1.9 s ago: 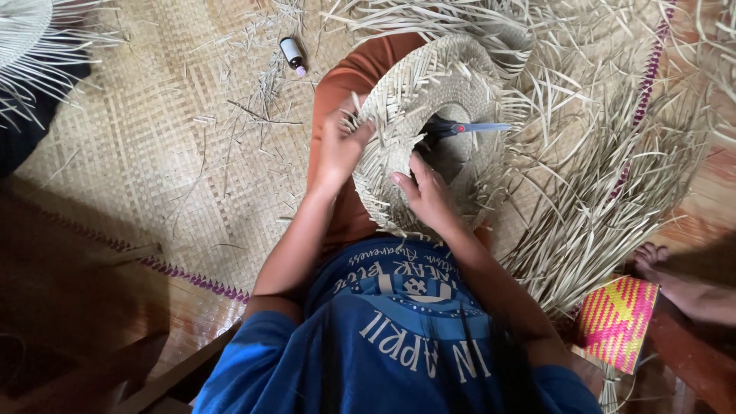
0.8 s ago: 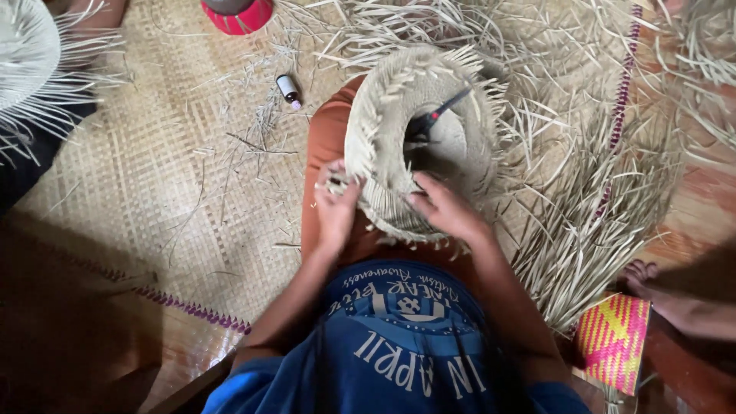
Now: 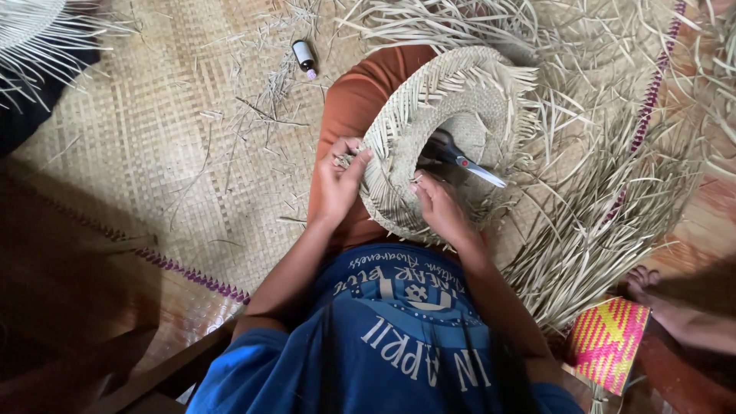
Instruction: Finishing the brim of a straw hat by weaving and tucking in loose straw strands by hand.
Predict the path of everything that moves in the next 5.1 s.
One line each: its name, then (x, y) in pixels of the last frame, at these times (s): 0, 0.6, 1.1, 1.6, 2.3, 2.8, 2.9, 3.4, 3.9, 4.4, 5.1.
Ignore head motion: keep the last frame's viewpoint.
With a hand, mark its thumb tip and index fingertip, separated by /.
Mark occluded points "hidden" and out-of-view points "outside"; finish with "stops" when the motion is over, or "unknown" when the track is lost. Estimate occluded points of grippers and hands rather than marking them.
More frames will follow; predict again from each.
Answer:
left hand: (376, 155)/(370, 149) (373, 154)/(376, 136) (382, 144)/(383, 122) (383, 162)/(389, 155) (401, 169)/(400, 164) (387, 152)/(385, 149) (386, 146)/(387, 142) (389, 133)/(389, 127) (403, 125)/(407, 111) (393, 125)/(397, 120) (399, 130)/(401, 119)
right hand: (414, 187)/(411, 185) (411, 190)/(412, 188) (409, 192)/(410, 188) (390, 176)/(403, 174) (385, 189)/(384, 184) (402, 168)/(425, 141) (398, 170)/(418, 144) (402, 172)/(420, 147) (402, 174)/(421, 149) (401, 179)/(418, 154) (410, 173)/(424, 142)

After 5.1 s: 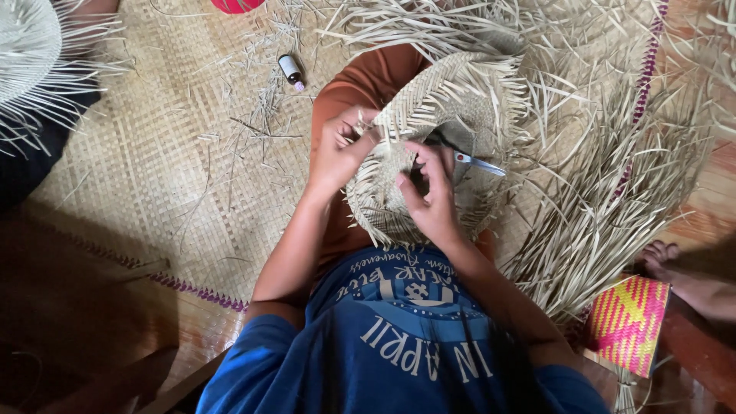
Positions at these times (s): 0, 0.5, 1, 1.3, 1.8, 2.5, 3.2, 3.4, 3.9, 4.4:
woven straw hat: (437, 147) (445, 150) (444, 146) (444, 148) (434, 146) (434, 145) (431, 145) (429, 145) (434, 108) (437, 140)
left hand: (381, 133)/(382, 122) (387, 158)/(386, 155) (390, 148)/(389, 139) (388, 145)/(382, 133) (372, 131)/(369, 121) (371, 132)/(367, 120) (359, 121)/(358, 95) (361, 116)/(368, 81) (348, 106)/(352, 105) (365, 155)/(359, 140)
right hand: (398, 174)/(407, 142) (392, 162)/(392, 163) (390, 178)/(389, 159) (413, 146)/(425, 127) (393, 166)/(401, 139) (391, 174)/(394, 152) (389, 175)/(389, 154) (383, 177)/(386, 155) (406, 180)/(404, 162) (451, 183)/(433, 168)

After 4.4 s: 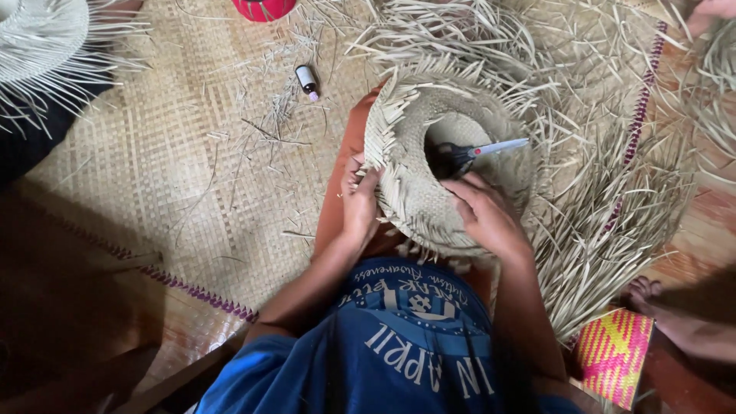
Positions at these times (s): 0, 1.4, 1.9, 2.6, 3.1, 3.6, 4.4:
left hand: (378, 169)/(373, 154) (377, 152)/(377, 134) (384, 141)/(385, 141) (388, 153)/(386, 136) (401, 135)/(396, 129) (396, 124)/(387, 148) (396, 131)/(403, 153)
right hand: (458, 203)/(442, 187) (411, 204)/(413, 189) (409, 206)/(410, 192) (406, 207)/(407, 193) (407, 207)/(408, 193) (409, 206)/(414, 182) (410, 139)/(414, 140)

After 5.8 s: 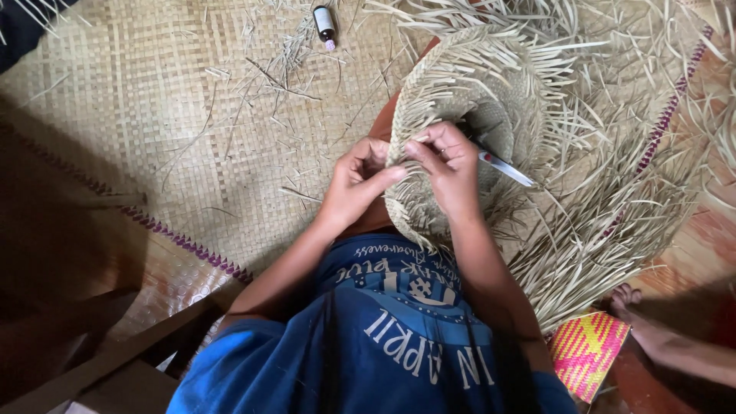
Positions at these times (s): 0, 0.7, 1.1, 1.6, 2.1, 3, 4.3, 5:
woven straw hat: (469, 136) (471, 133) (475, 135) (470, 148) (479, 152) (476, 149) (482, 144) (493, 157)
left hand: (409, 171)/(393, 163) (395, 151)/(393, 165) (405, 167)/(400, 160) (438, 153)/(438, 136) (440, 153)/(436, 156) (441, 159)/(429, 158) (419, 142)/(414, 154) (438, 155)/(434, 162)
right hand: (408, 144)/(416, 139) (401, 150)/(407, 151) (409, 146)/(418, 137) (457, 137)/(461, 138) (464, 142)/(468, 141) (461, 147)/(457, 146) (602, 359)/(542, 345) (456, 145)/(467, 152)

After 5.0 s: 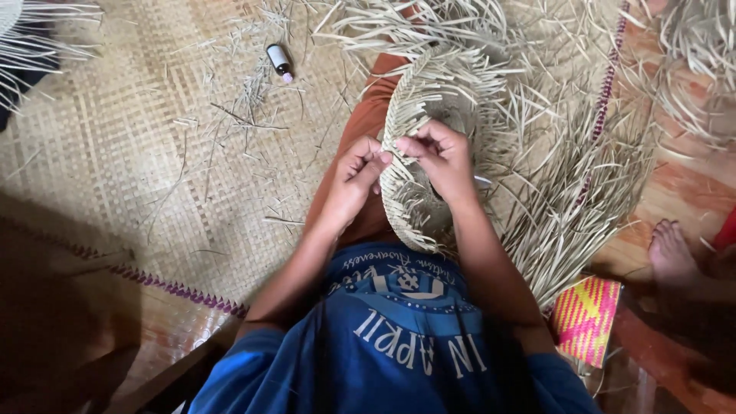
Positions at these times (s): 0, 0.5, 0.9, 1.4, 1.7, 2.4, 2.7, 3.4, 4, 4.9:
woven straw hat: (437, 147) (433, 143) (425, 143) (427, 142) (428, 142) (431, 148) (429, 137) (483, 146) (456, 129) (426, 135)
left hand: (385, 154)/(384, 162) (392, 136)/(394, 153) (379, 134)/(381, 153) (389, 150)/(380, 169) (384, 145)/(383, 167) (375, 145)/(385, 147) (356, 158)/(361, 158) (451, 154)/(445, 137) (417, 114)/(427, 112) (379, 134)/(386, 151)
right hand: (400, 142)/(413, 146) (403, 131)/(413, 141) (389, 129)/(396, 141) (390, 137)/(397, 140) (387, 132)/(397, 139) (383, 146)/(387, 140) (378, 149)/(396, 154) (425, 146)/(426, 149) (424, 123)/(428, 118) (392, 139)/(397, 141)

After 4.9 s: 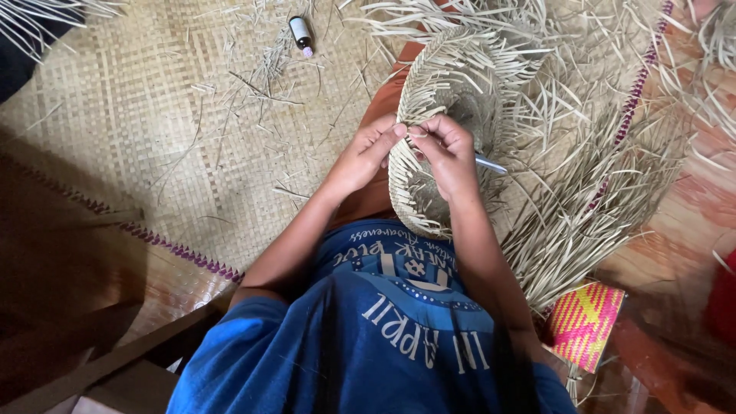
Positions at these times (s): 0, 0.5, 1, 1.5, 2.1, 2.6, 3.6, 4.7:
left hand: (400, 125)/(405, 144) (407, 127)/(407, 147) (395, 123)/(400, 136) (400, 137)/(402, 143) (394, 131)/(396, 139) (406, 133)/(405, 143) (395, 140)/(396, 140) (414, 151)/(398, 137)
right hand: (411, 131)/(416, 134) (416, 127)/(426, 131) (424, 113)/(423, 118) (472, 373)/(467, 379) (414, 125)/(420, 125) (418, 121)/(421, 131) (407, 141)/(406, 133) (412, 134)/(417, 132)

